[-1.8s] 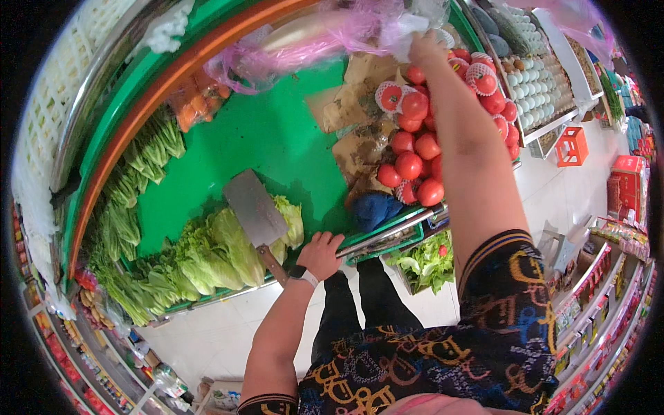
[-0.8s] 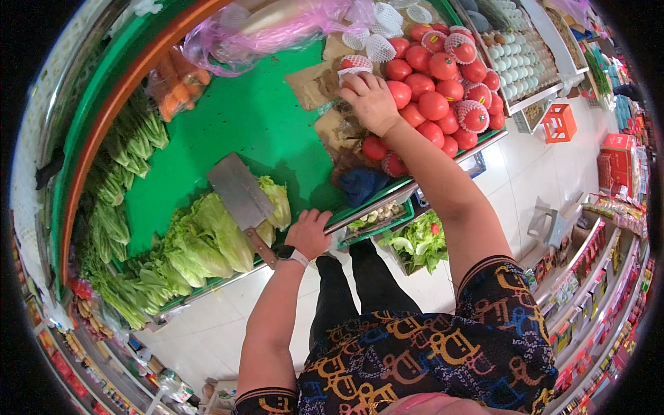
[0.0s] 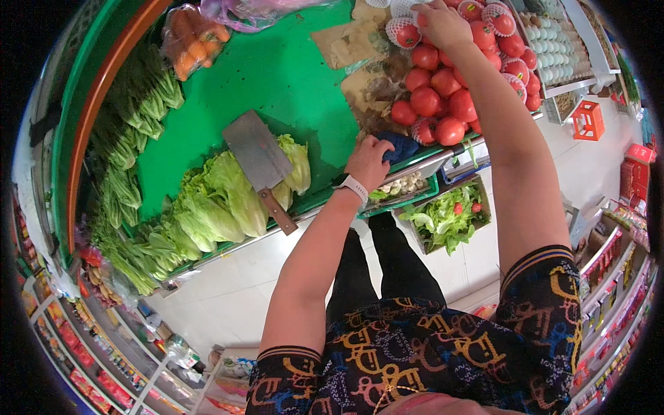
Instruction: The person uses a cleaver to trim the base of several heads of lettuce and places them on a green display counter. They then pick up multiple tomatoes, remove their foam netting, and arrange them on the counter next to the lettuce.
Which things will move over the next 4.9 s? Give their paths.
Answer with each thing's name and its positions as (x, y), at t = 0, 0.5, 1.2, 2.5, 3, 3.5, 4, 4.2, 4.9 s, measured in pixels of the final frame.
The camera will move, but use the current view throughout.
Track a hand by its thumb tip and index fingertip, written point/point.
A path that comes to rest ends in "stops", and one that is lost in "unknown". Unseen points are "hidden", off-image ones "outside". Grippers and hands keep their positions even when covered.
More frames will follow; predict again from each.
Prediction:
cleaver with wooden handle: (258, 155) (258, 155) (258, 155) (254, 153) (174, 190) (172, 196) stops
blue cloth: (395, 146) (319, 50) (368, 70) (355, 158) stops
red tomato: hidden hidden hidden (296, 232) (296, 232) (296, 232) (296, 232) (296, 232) (297, 183)
left hand: (386, 163)/(387, 144) (337, 48)/(329, 39) (368, 103)/(377, 98) (280, 195)/(268, 189) (202, 228)/(178, 216) (195, 230)/(177, 217) (240, 233)/(233, 219) (310, 225)/(306, 203) (315, 211)/(316, 202)
right hand: (424, 23)/(421, 15) (409, 17)/(399, 7) (396, 11)/(402, 9) (432, 206)/(432, 195) (424, 257)/(425, 250) (422, 256)/(423, 248) (389, 214)/(389, 201) (353, 177)/(348, 159) (328, 170)/(327, 141)

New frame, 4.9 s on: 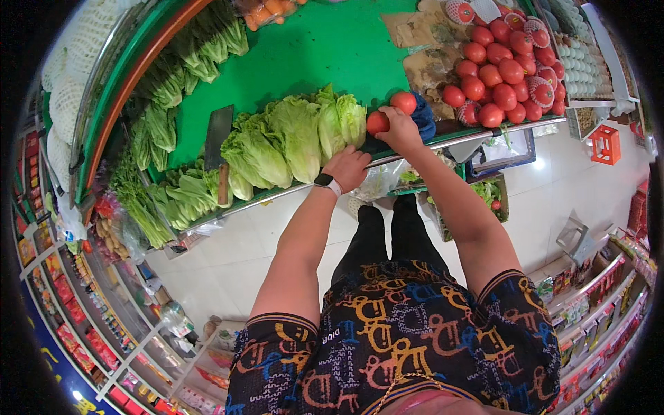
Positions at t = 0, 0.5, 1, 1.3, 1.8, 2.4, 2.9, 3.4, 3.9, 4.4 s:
red tomato: (378, 122) (393, 127) (381, 127) (408, 120) (366, 100) (312, 78) stops
red tomato: (403, 103) (403, 103) (403, 103) (403, 103) (403, 103) (400, 102) (342, 60) (320, 86) stops
red tomato: (453, 96) (453, 96) (453, 96) (453, 96) (453, 96) (453, 96) (453, 96) (453, 96) (399, 96) (403, 117)
right hand: (379, 135)/(383, 108) (401, 126)/(412, 113) (385, 143)/(380, 120) (418, 136)/(408, 117) (366, 103)/(375, 96) (399, 111)/(400, 91) (333, 71)/(344, 53) (404, 83)/(404, 64) (393, 107)/(408, 90) (463, 82)/(481, 67)

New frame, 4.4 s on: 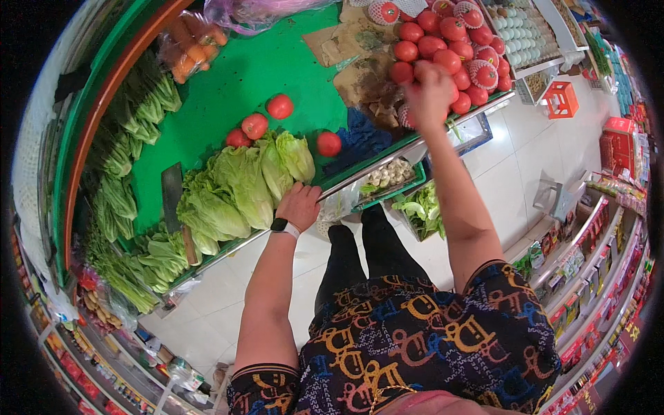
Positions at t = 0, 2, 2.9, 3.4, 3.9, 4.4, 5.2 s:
orange-red tomato: hidden (272, 121) (247, 149) stops
red tomato: hidden (298, 145) (273, 156) stops
red tomato: (402, 73) (402, 73) (401, 73) (378, 76) (339, 125) (345, 141) (367, 135)
right hand: (399, 87)/(415, 67) (283, 116)/(268, 117) (403, 81)/(396, 65) (394, 71)/(374, 72) (356, 112)/(334, 106) (365, 130)/(346, 119) (373, 142)/(362, 131)

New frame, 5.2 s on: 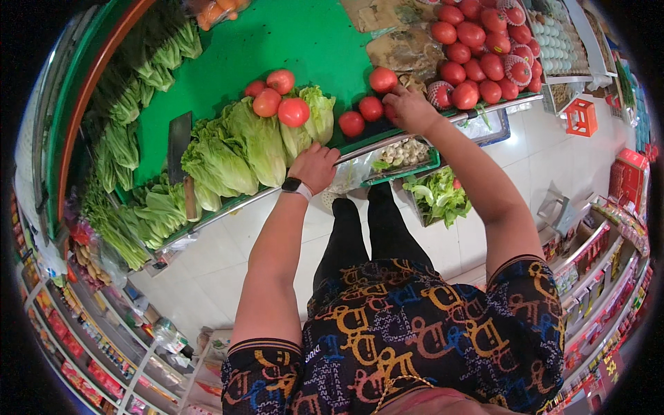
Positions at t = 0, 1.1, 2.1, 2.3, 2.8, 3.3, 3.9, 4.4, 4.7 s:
red tomato: (392, 107) (414, 91) (378, 80) stops
spoiled tomato in foam net: (440, 95) (440, 95) (440, 95) (440, 95) (438, 94) (453, 71) (447, 102) (436, 164) (470, 192)
red tomato: hidden (465, 93) (465, 93) (465, 94) (466, 98) (466, 101) (454, 133) (443, 191) (462, 210)
left hand: (331, 167)/(333, 157) (332, 167)/(334, 158) (331, 168)/(333, 160) (331, 167)/(334, 160) (331, 168)/(334, 159) (331, 166)/(333, 161) (333, 169)/(333, 159) (417, 187)/(424, 150) (451, 215)/(464, 204)
right hand: (398, 115)/(388, 102) (431, 79)/(402, 76) (379, 88)/(378, 74) (444, 99)/(444, 83) (440, 96)/(443, 85) (477, 70)/(446, 69) (471, 114)/(431, 95) (457, 176)/(421, 147) (477, 197)/(444, 156)

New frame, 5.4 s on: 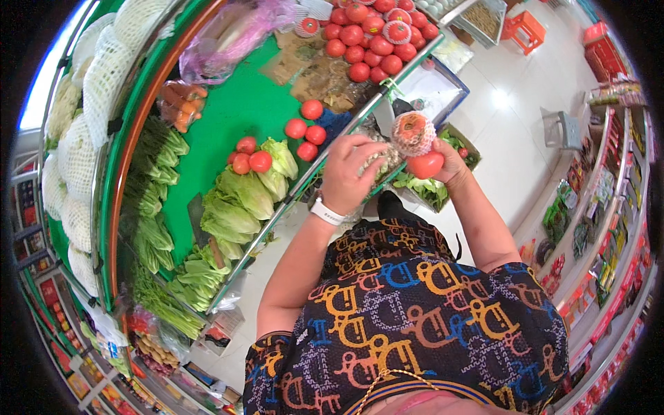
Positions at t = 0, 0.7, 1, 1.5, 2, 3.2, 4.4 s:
spoiled tomato in foam net: (413, 133) (445, 149) (455, 156) stops
red tomato: (424, 163) (400, 141) (293, 146) (291, 152) stops
red tomato: (359, 72) (359, 72) (359, 72) (360, 72) (358, 64) (328, 112) (350, 88)
left hand: (380, 162)/(383, 149) (306, 194)/(301, 177) stops
right hand: (435, 140)/(407, 133) (412, 137)/(406, 132) (291, 157)/(290, 138) (366, 75)/(358, 69) (363, 66)/(360, 57) (334, 109)/(326, 103) (364, 73)/(351, 82)

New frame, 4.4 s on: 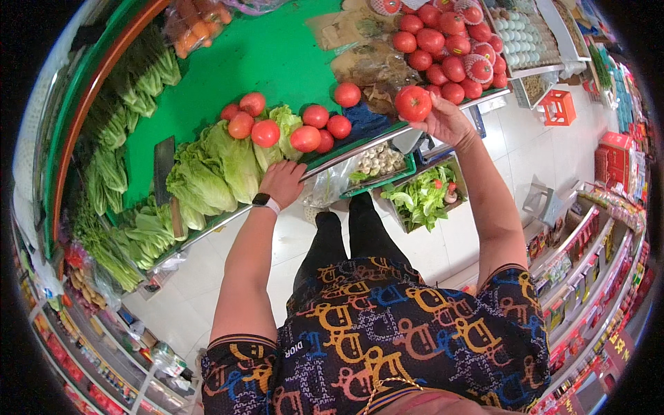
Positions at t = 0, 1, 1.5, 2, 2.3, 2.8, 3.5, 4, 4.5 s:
red tomato: (413, 103) (282, 96) stops
tomato in white foam net: (478, 68) (478, 68) (475, 63) (468, 81) (416, 88) (342, 76) (260, 74) stops
red tomato: (453, 68) (453, 68) (451, 66) (468, 59) (455, 78) (269, 71) (231, 93) stops
orange-red tomato: hidden hidden hidden hidden hidden hidden (452, 23) (444, 32) (292, 58)
right hand: (432, 92)/(408, 91) (303, 96)/(305, 82) (444, 81)/(462, 59) (472, 63)/(469, 56) (477, 85)/(430, 66) (264, 82)/(275, 65) (436, 28)/(459, 12) (430, 32)/(448, 20) (309, 39)/(288, 54)

